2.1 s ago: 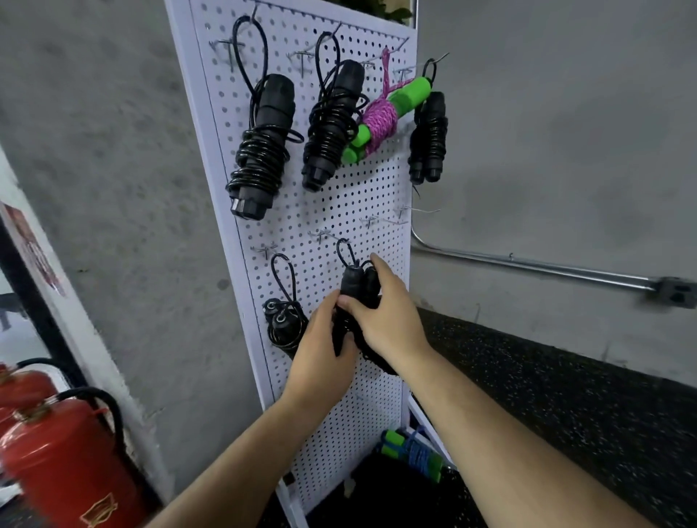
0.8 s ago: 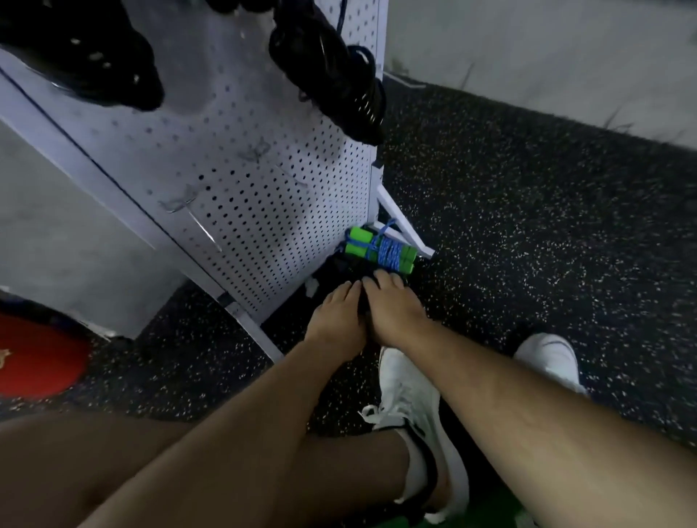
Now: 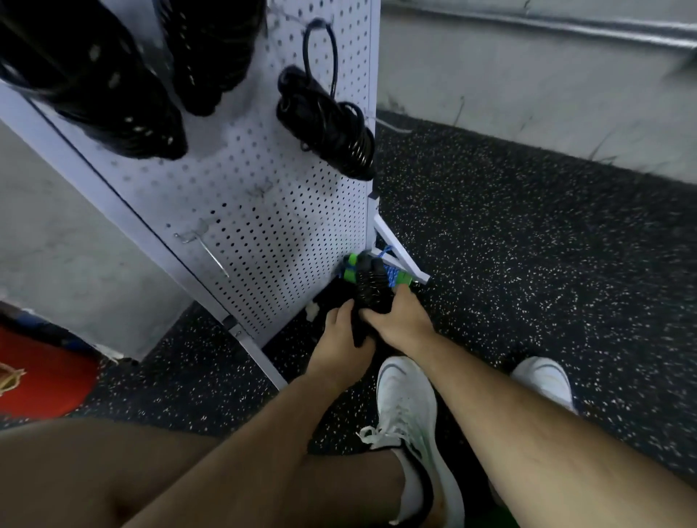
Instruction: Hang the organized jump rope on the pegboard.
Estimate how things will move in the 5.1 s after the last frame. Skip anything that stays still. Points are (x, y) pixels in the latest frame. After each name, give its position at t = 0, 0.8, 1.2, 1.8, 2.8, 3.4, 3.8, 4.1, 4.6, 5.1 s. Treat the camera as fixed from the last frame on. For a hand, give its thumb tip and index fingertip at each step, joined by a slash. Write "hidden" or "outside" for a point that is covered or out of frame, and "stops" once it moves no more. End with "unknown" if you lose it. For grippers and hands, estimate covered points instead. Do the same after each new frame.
black coiled jump rope: (371, 288) (415, 125) outside outside outside outside stops
blue jump rope with green handles: (390, 273) (390, 273) (390, 273) (390, 273) (390, 273) (390, 273) (390, 273) (375, 270) (386, 268) (490, 89)
left hand: (377, 338)/(355, 297) (447, 33)/outside outside outside outside (390, 192)/(379, 125) (373, 298)/(370, 263) (369, 295)/(361, 272) (383, 279)/(371, 262) (524, 99)/(480, 81)
right hand: (362, 308)/(382, 297) (484, 185)/(476, 12) outside outside outside (400, 177)/(394, 120) (379, 299)/(378, 267) (388, 294)/(391, 262) (382, 285)/(406, 269) (487, 168)/(497, 78)

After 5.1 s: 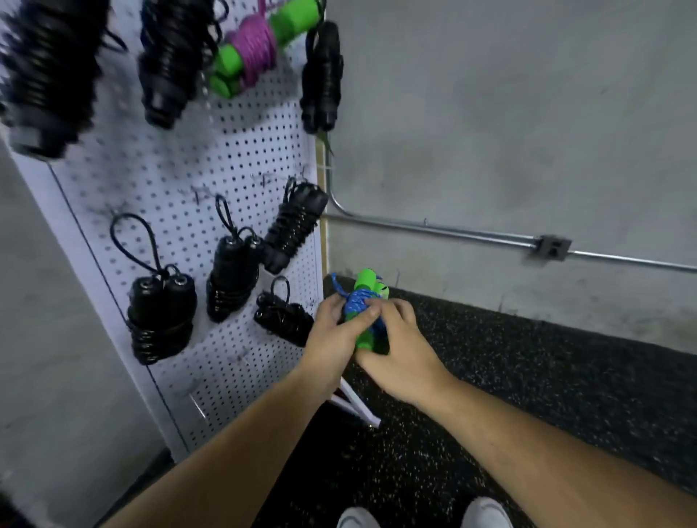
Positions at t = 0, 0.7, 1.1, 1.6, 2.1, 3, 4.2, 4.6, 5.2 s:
blue jump rope with green handles: (364, 307) (377, 206) (373, 200) (354, 215) (336, 226) (336, 239) stops
black coiled jump rope: hidden hidden hidden hidden hidden hidden (280, 495) (287, 459) (230, 442)
left hand: (377, 314)/(361, 301) (354, 205)/(358, 164) (343, 166)/(346, 141) (336, 177)/(343, 168) (331, 195)/(340, 155) (329, 408)/(326, 377) (295, 480)/(267, 493) (290, 484)/(273, 466) (226, 464)/(225, 432)
right hand: (360, 349)/(362, 305) (369, 209)/(398, 193) (361, 191)/(395, 186) (337, 205)/(363, 192) (339, 239)/(349, 206) (334, 423)/(330, 377) (295, 497)/(290, 493) (277, 455)/(294, 436) (209, 436)/(231, 400)

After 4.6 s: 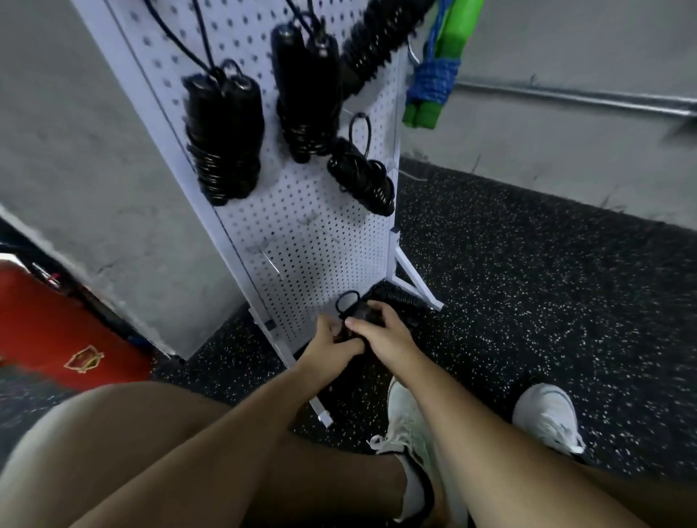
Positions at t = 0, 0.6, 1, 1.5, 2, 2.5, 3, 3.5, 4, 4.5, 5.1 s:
black coiled jump rope: (357, 323) (305, 298) (301, 315) (290, 307) stops
black coiled jump rope: (377, 312) (377, 312) (377, 312) (377, 312) (377, 312) (366, 320) (387, 299) (387, 314) (362, 294) (360, 272) (366, 281)
left hand: (361, 344)/(343, 327) (303, 316)/(300, 289) (297, 326)/(289, 309) (355, 341)/(346, 320) (368, 356)/(356, 335) (366, 359)/(358, 344) (379, 293)/(377, 296) (358, 297)/(369, 296) (352, 289)/(378, 292) (352, 268)/(343, 246) (349, 259)/(355, 259)
right hand: (348, 318)/(364, 304) (286, 289)/(304, 259) (293, 313)/(299, 281) (359, 353)/(362, 329) (376, 353)/(385, 333) (373, 354)/(384, 334) (390, 328)/(396, 300) (388, 284)/(394, 268) (382, 276)/(373, 264) (363, 264)/(373, 244) (362, 289)/(372, 240)

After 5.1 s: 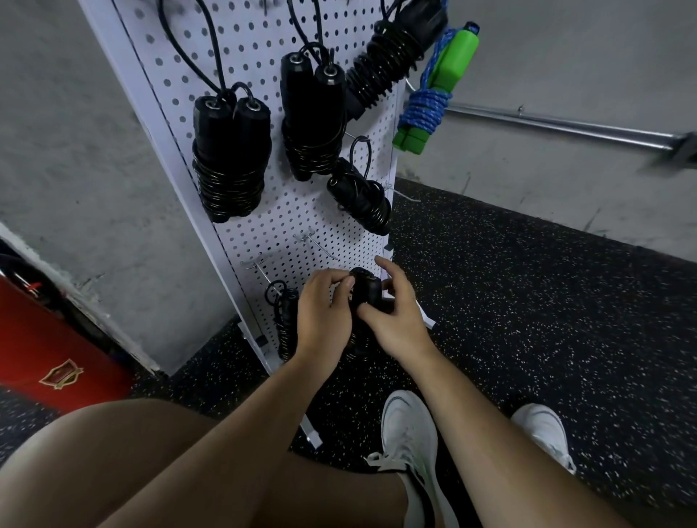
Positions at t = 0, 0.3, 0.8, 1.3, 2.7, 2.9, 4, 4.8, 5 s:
black coiled jump rope: (364, 299) (359, 287) (342, 278) (329, 278) stops
black coiled jump rope: hidden hidden hidden hidden (386, 339) (392, 326) (405, 251) (375, 255) (375, 255)
left hand: (346, 277)/(352, 277) (337, 261)/(340, 260) (328, 261)/(334, 252) (340, 314)/(330, 289) (388, 330)/(366, 330) (400, 325)/(380, 319) (392, 260)/(372, 210) (381, 312)/(375, 275) (380, 326)/(376, 296)
right hand: (358, 306)/(369, 258) (352, 293)/(358, 251) (332, 282)/(336, 247) (345, 316)/(341, 270) (383, 354)/(400, 341) (389, 358)/(400, 332) (406, 240)/(423, 229) (388, 296)/(390, 274) (397, 321)/(397, 301)

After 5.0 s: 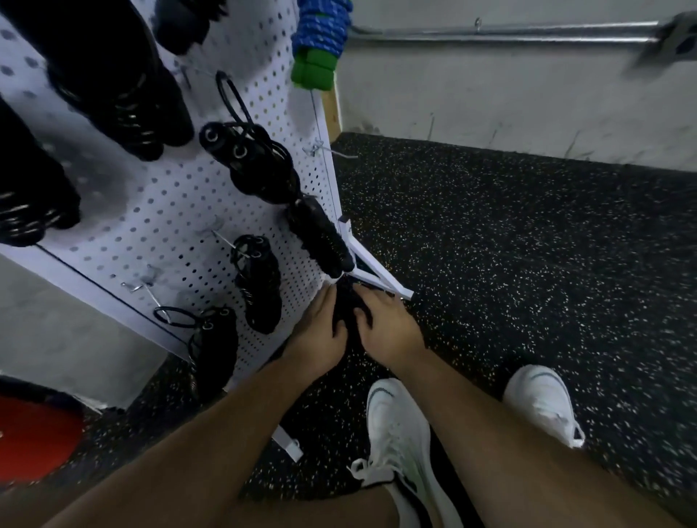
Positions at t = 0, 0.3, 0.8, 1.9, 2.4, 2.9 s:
black coiled jump rope: (375, 307) (375, 307) (394, 327) (384, 186) (363, 194) (346, 194)
left hand: (341, 317)/(332, 282) (372, 324)/(364, 292) (376, 341)/(385, 305) (367, 243)/(372, 189) (354, 243)/(350, 196) (364, 278)/(357, 233)
right hand: (359, 309)/(357, 284) (385, 322)/(385, 298) (411, 330)/(409, 313) (380, 188)/(405, 167) (355, 205)/(366, 174) (361, 258)/(358, 231)

